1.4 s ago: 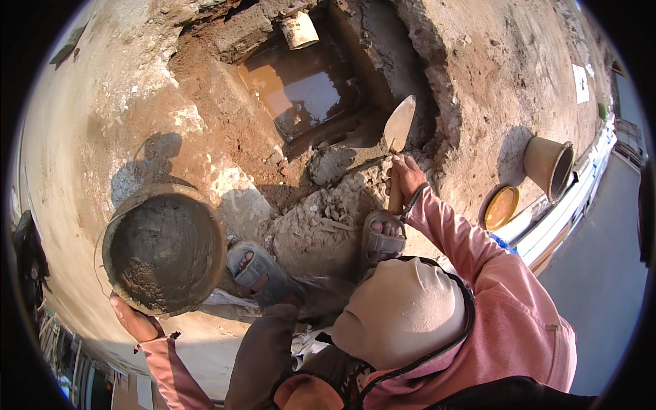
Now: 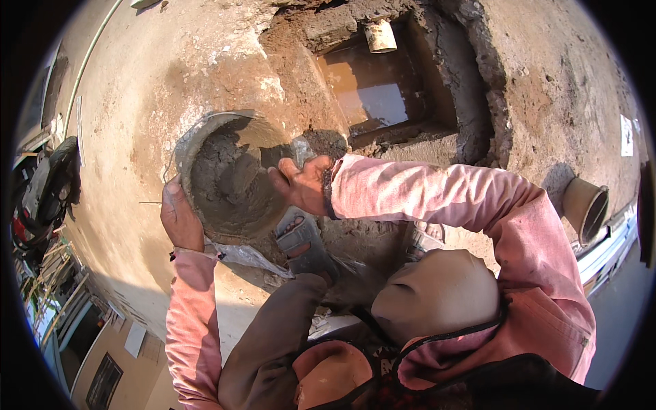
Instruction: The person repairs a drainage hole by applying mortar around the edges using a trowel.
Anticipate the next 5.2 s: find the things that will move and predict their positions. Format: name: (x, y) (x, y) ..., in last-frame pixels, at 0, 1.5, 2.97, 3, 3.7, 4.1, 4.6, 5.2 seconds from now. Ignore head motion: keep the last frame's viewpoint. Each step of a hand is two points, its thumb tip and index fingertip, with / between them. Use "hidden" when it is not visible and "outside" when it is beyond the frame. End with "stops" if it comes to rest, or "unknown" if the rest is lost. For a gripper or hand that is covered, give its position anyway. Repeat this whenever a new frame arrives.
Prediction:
steel trowel with wooden handle: (262, 167) (264, 207) (237, 146) (236, 144) (237, 181) (250, 206) (253, 139) (260, 146)
left hand: (173, 181)/(189, 170) (197, 200)/(205, 184) (168, 174)/(180, 163) (168, 174)/(180, 162) (171, 169)/(186, 158) (169, 173)/(183, 162) (174, 165)/(187, 155) (178, 169)/(191, 159)
right hand: (296, 180)/(273, 155) (300, 217)/(291, 206) (310, 173)/(273, 152) (306, 173)/(270, 154) (308, 191)/(274, 178) (309, 223)/(280, 198) (315, 178)/(285, 156) (313, 178)/(286, 153)

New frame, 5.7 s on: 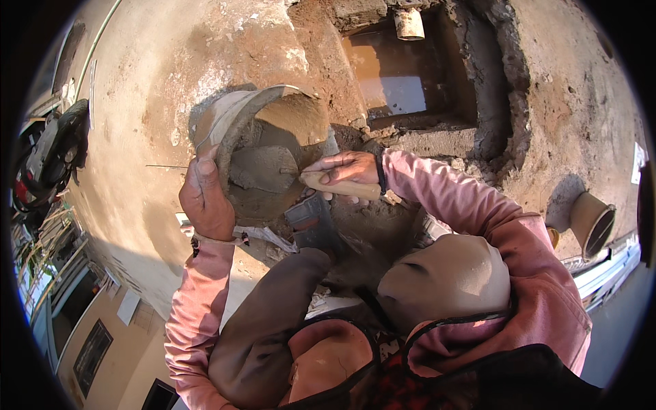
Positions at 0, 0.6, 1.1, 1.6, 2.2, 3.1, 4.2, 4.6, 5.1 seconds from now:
steel trowel with wooden handle: (283, 171) (403, 156) (404, 153) (435, 111) (516, 210) (588, 65) (611, 85) (533, 119) (392, 127)
mortar-coated bucket with wire handle: (263, 152) (246, 146) (241, 152) (303, 124) (610, 160) (589, 149) stops
left hand: (202, 158)/(215, 145) (166, 163)/(188, 149) (165, 173)/(184, 161) (204, 109)/(235, 99) (599, 103)/(587, 98) (240, 169)/(242, 159) (252, 215)/(256, 207) (255, 219)/(257, 209) (257, 223)/(260, 215)
right hand: (327, 184)/(307, 176) (439, 184)/(430, 165) (433, 161)/(425, 150) (442, 161)/(447, 151) (487, 231)/(491, 227) (580, 85)/(580, 84) (619, 118)/(610, 112) (530, 173)/(526, 149) (404, 168)/(408, 148)

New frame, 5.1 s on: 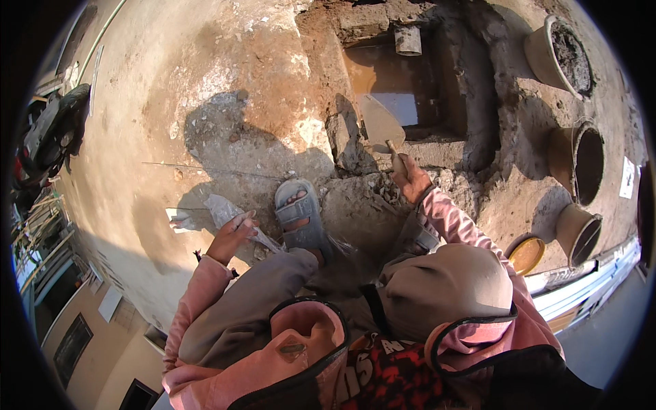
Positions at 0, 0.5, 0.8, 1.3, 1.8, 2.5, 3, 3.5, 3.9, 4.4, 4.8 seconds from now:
steel trowel with wooden handle: (386, 134) (380, 153) (382, 145) (407, 144) (411, 147) (395, 143) (412, 147) (436, 138) (389, 133) (353, 108) (359, 133)
left hand: (250, 219)/(253, 212) (252, 221)/(256, 213) (252, 224)/(256, 218) (253, 225)/(258, 220) (254, 225)/(259, 220) (256, 224)/(260, 220) (254, 233)/(259, 228) stops
right hand: (396, 175)/(401, 155) (400, 157)/(394, 154) (411, 148)/(404, 142) (426, 141)/(422, 138) (432, 137)/(429, 136) (414, 136)/(413, 135) (438, 137)/(432, 132) (460, 127)/(455, 122) (405, 116)/(401, 108) (369, 94)/(372, 88) (382, 123)/(383, 116)

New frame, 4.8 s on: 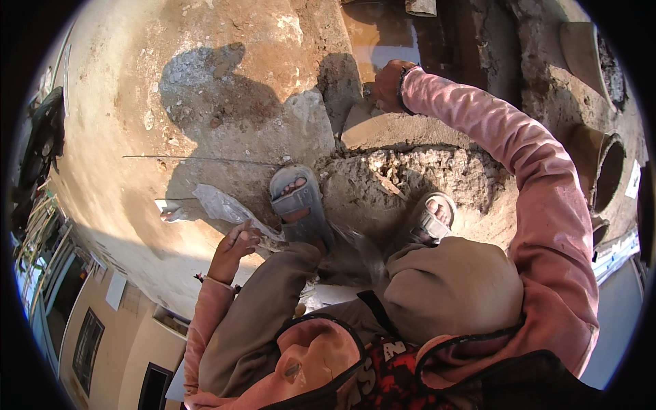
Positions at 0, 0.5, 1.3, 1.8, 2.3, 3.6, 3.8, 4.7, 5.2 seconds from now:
steel trowel with wooden handle: (361, 107) (364, 95) hidden (613, 86) (610, 77) (344, 43) (346, 94) (330, 80) (367, 64)
left hand: (244, 232)/(251, 221) (245, 231)/(250, 221) (240, 223)/(244, 213) (243, 218)/(246, 206) (243, 211)/(247, 200) (248, 229)/(253, 217) (248, 225)/(253, 214) stops
right hand: (389, 96)/(390, 86) (386, 80)/(388, 68) (620, 145)/(627, 131) (609, 103)/(608, 101) (614, 92)/(608, 94) (355, 78)/(358, 68) (358, 127)/(359, 113) (339, 121)/(343, 107) (381, 89)/(371, 90)

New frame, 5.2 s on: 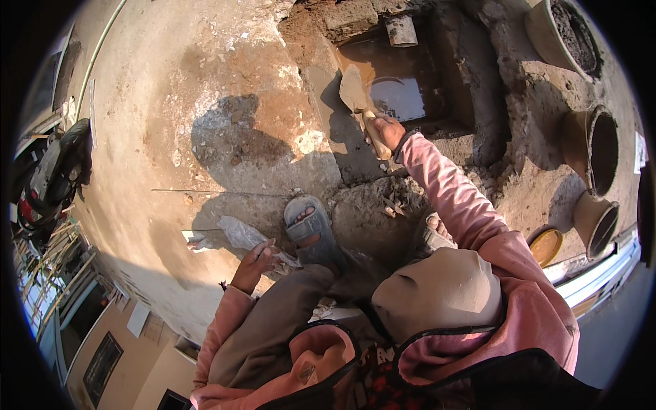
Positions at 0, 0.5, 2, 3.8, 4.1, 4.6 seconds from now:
steel trowel with wooden handle: (358, 101) (432, 110) (570, 35) (319, 66) (334, 55) (340, 20)
left hand: (269, 250)/(273, 241) (267, 245)/(271, 238) (258, 245)/(263, 236) (262, 258)/(267, 251) stops
right hand: (373, 122)/(365, 125) (459, 163)/(454, 152) (571, 48)/(566, 48) (335, 94)/(335, 83) (371, 83)/(363, 63) (353, 21)/(351, 14)

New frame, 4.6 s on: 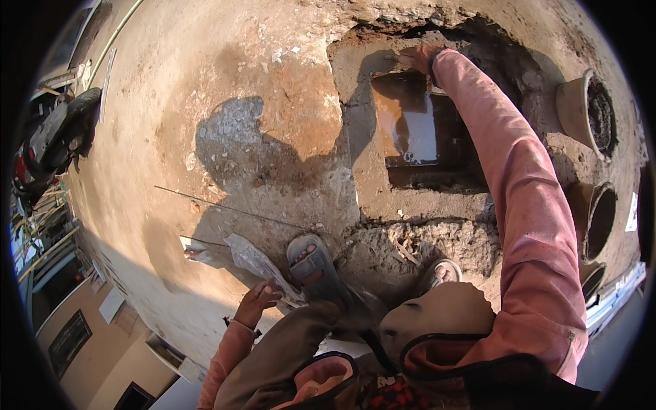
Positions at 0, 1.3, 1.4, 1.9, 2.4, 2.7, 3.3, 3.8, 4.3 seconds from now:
steel trowel with wooden handle: (387, 58) (369, 102) (358, 86) (376, 168) (396, 170) (386, 115) (367, 90) (387, 105) (413, 197)
right hand: (401, 63)/(398, 54) (387, 127)/(386, 114) (373, 112)/(376, 103) (397, 198)/(393, 184) (423, 176)/(409, 162) (418, 117)/(422, 106) (406, 105)/(396, 92) (406, 117)/(400, 124) (438, 228)/(435, 227)

